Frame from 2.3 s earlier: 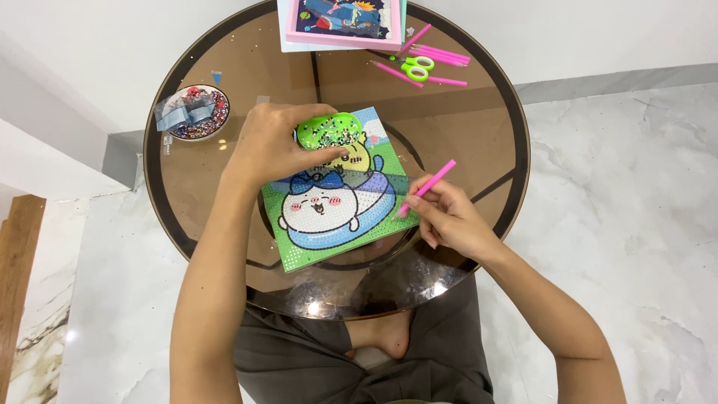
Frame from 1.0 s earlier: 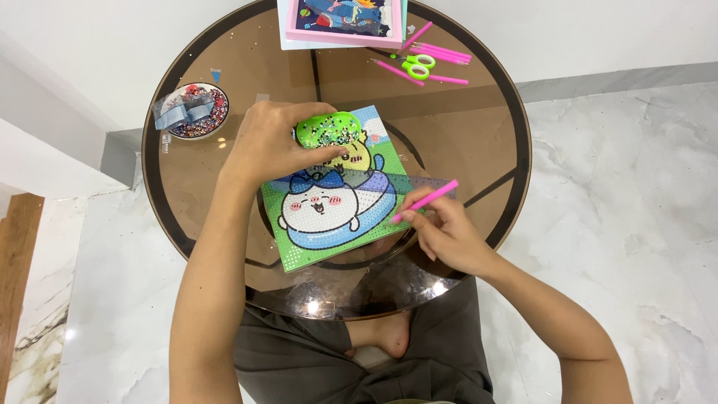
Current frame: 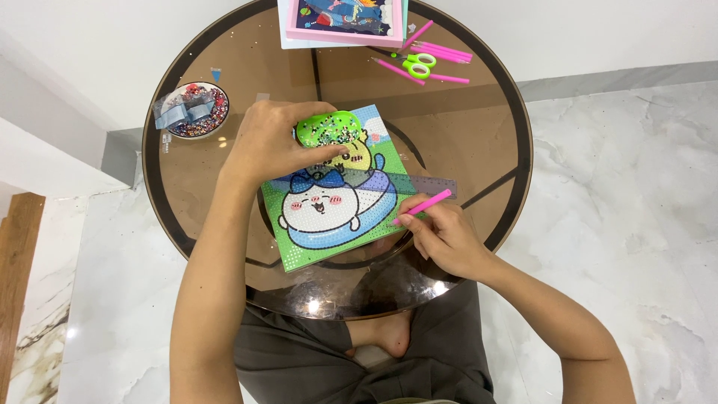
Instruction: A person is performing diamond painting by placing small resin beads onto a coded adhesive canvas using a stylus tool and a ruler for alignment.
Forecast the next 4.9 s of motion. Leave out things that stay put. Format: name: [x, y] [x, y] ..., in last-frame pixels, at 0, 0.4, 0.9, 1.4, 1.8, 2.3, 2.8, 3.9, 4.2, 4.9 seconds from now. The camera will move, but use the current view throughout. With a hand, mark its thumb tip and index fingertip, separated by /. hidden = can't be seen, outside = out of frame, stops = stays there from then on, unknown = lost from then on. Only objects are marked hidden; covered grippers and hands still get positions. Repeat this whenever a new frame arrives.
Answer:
green bead tray: [329, 129] [330, 129] [325, 126] [308, 114] [310, 115] [312, 117] [313, 118] [339, 139] [339, 142] [344, 146]
pink stylus pen: [423, 206] [422, 205] [436, 167] [360, 148] [363, 150] [363, 150] [363, 150] [399, 87] [386, 104] [377, 111]
translucent blue ruler: [355, 178] [355, 178] [355, 178] [355, 178] [347, 191] [352, 193] [342, 176] stops
left hand: [341, 146]/[336, 112] [342, 146]/[335, 113] [338, 142]/[331, 108] [324, 129]/[313, 96] [323, 129]/[313, 97] [325, 132]/[317, 100] [328, 134]/[318, 101] [349, 159]/[346, 121] [350, 163]/[348, 124] [358, 166]/[355, 127]
right hand: [407, 217]/[395, 217] [406, 218]/[394, 216] [425, 182]/[413, 200] [363, 153]/[383, 150] [410, 185]/[436, 203] [402, 209]/[445, 222] [387, 154]/[415, 157] [369, 108]/[362, 108] [364, 122]/[355, 123] [364, 126]/[357, 131]

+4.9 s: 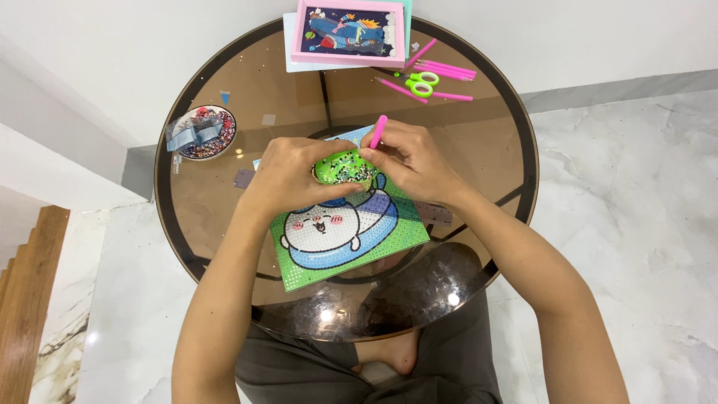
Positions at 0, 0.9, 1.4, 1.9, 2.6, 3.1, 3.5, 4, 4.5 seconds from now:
pink stylus pen: [376, 136] [378, 132] [389, 117] [387, 123] [380, 131] [385, 127] [379, 136] stops

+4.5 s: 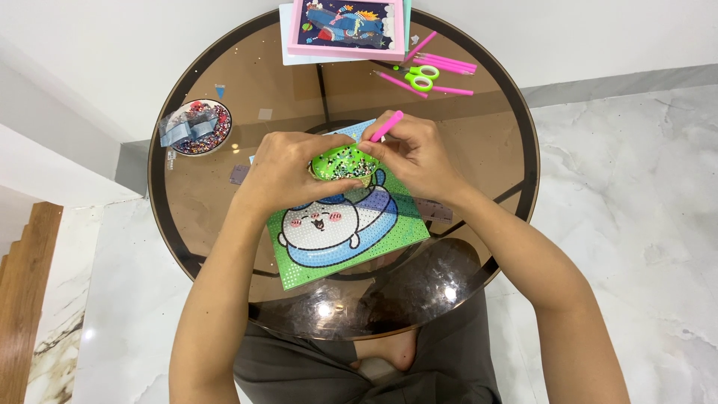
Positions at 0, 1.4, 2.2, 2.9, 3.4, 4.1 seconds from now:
green bead tray: [342, 163] [341, 164] [341, 163] [342, 164] [342, 165] [326, 145]
pink stylus pen: [383, 129] [385, 129] [386, 131] [387, 135] [388, 136] [417, 148]
left hand: [356, 183]/[353, 145] [357, 184]/[353, 144] [357, 183]/[352, 145] [358, 182]/[351, 145] [357, 182]/[351, 146] [341, 163]/[334, 128]
right hand: [360, 143]/[354, 141] [362, 143]/[351, 141] [360, 144]/[349, 143] [359, 144]/[348, 145] [358, 146]/[345, 144] [381, 177]/[369, 182]

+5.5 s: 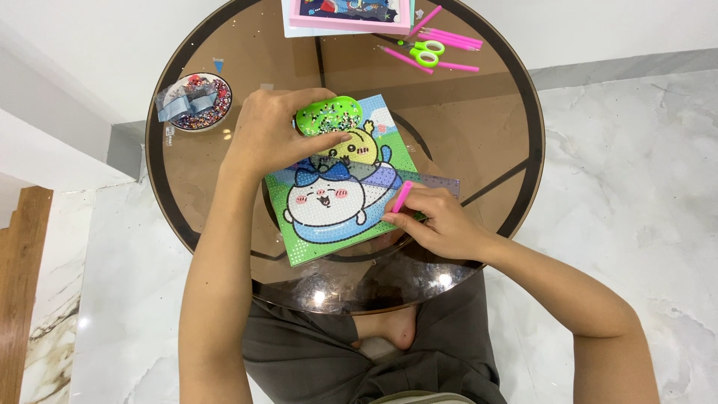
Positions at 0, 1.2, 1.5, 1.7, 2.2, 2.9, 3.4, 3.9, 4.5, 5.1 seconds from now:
green bead tray: [328, 117] [328, 117] [327, 116] [328, 116] [327, 116] [328, 116] [330, 117] [331, 118] [347, 138] [325, 114]
pink stylus pen: [399, 200] [426, 271] [428, 269] [424, 267] [424, 266] [444, 266] [425, 263] [421, 262] [375, 131] [382, 116]
left hand: [345, 132]/[335, 97] [345, 132]/[336, 98] [344, 131]/[335, 97] [345, 133]/[336, 98] [345, 130]/[335, 96] [345, 132]/[335, 98] [347, 134]/[337, 99] [347, 135]/[337, 101] [363, 160]/[349, 128] [340, 132]/[333, 98]
right hand: [387, 215]/[380, 216] [398, 282]/[398, 255] [397, 284]/[400, 256] [397, 281]/[394, 250] [394, 285]/[397, 255] [403, 269]/[412, 258] [398, 249]/[396, 251] [398, 248]/[392, 252] [351, 125]/[354, 118] [385, 124]/[395, 128]

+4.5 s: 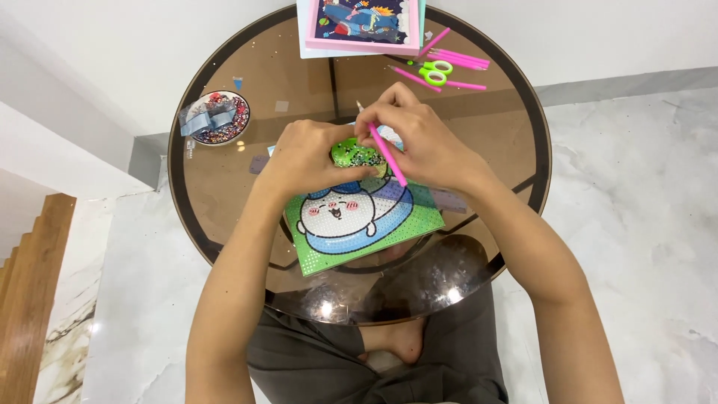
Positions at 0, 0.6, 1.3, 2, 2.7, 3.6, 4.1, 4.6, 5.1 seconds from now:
green bead tray: [357, 154] [336, 131] [333, 129] [334, 131] [340, 135] [352, 146] stops
pink stylus pen: [384, 148] [391, 133] [373, 160] [373, 160] [382, 161] [410, 105] [407, 111] [400, 117] [402, 116]
translucent blue ruler: [358, 184] [358, 184] [383, 196] [381, 190] [356, 176] stops
left hand: [372, 174]/[359, 145] [350, 148]/[344, 116] [346, 145]/[338, 114] [348, 148]/[340, 117] [355, 152]/[345, 121] [363, 165]/[359, 129] stops
right hand: [362, 142]/[364, 136] [394, 140]/[403, 144] [410, 216]/[425, 204] [414, 213]/[430, 200] [368, 166]/[378, 152] [394, 116]/[384, 129] [395, 121]/[386, 137] [388, 129]/[379, 140] [389, 127]/[378, 139]

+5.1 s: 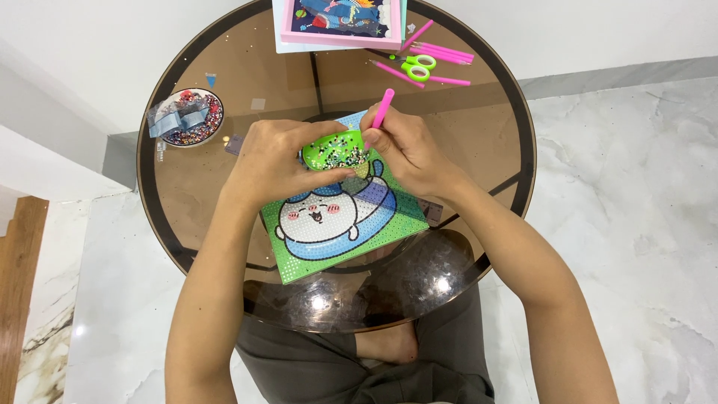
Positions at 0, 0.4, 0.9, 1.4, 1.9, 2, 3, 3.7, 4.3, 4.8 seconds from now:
green bead tray: [333, 150] [336, 151] [339, 154] [341, 156] [341, 156] [341, 156] [330, 144] [325, 140] [326, 140] [311, 131]
pink stylus pen: [380, 117] [387, 113] [378, 115] [391, 105] [387, 105] [387, 106] [402, 179] [384, 212] [382, 212] [387, 155]
left hand: [346, 170]/[342, 133] [349, 171]/[343, 132] [350, 173]/[346, 135] [354, 175]/[353, 138] [356, 175]/[354, 147] [357, 174]/[356, 147] [342, 165]/[337, 127] [336, 158]/[331, 123] [335, 159]/[329, 124] [327, 146]/[319, 113]
right hand: [368, 128]/[357, 140] [373, 122]/[364, 134] [367, 126]/[357, 132] [379, 114]/[363, 125] [374, 114]/[362, 126] [372, 113]/[362, 127] [387, 190]/[369, 206] [382, 219]/[384, 236] [378, 223]/[384, 239] [389, 178]/[397, 184]

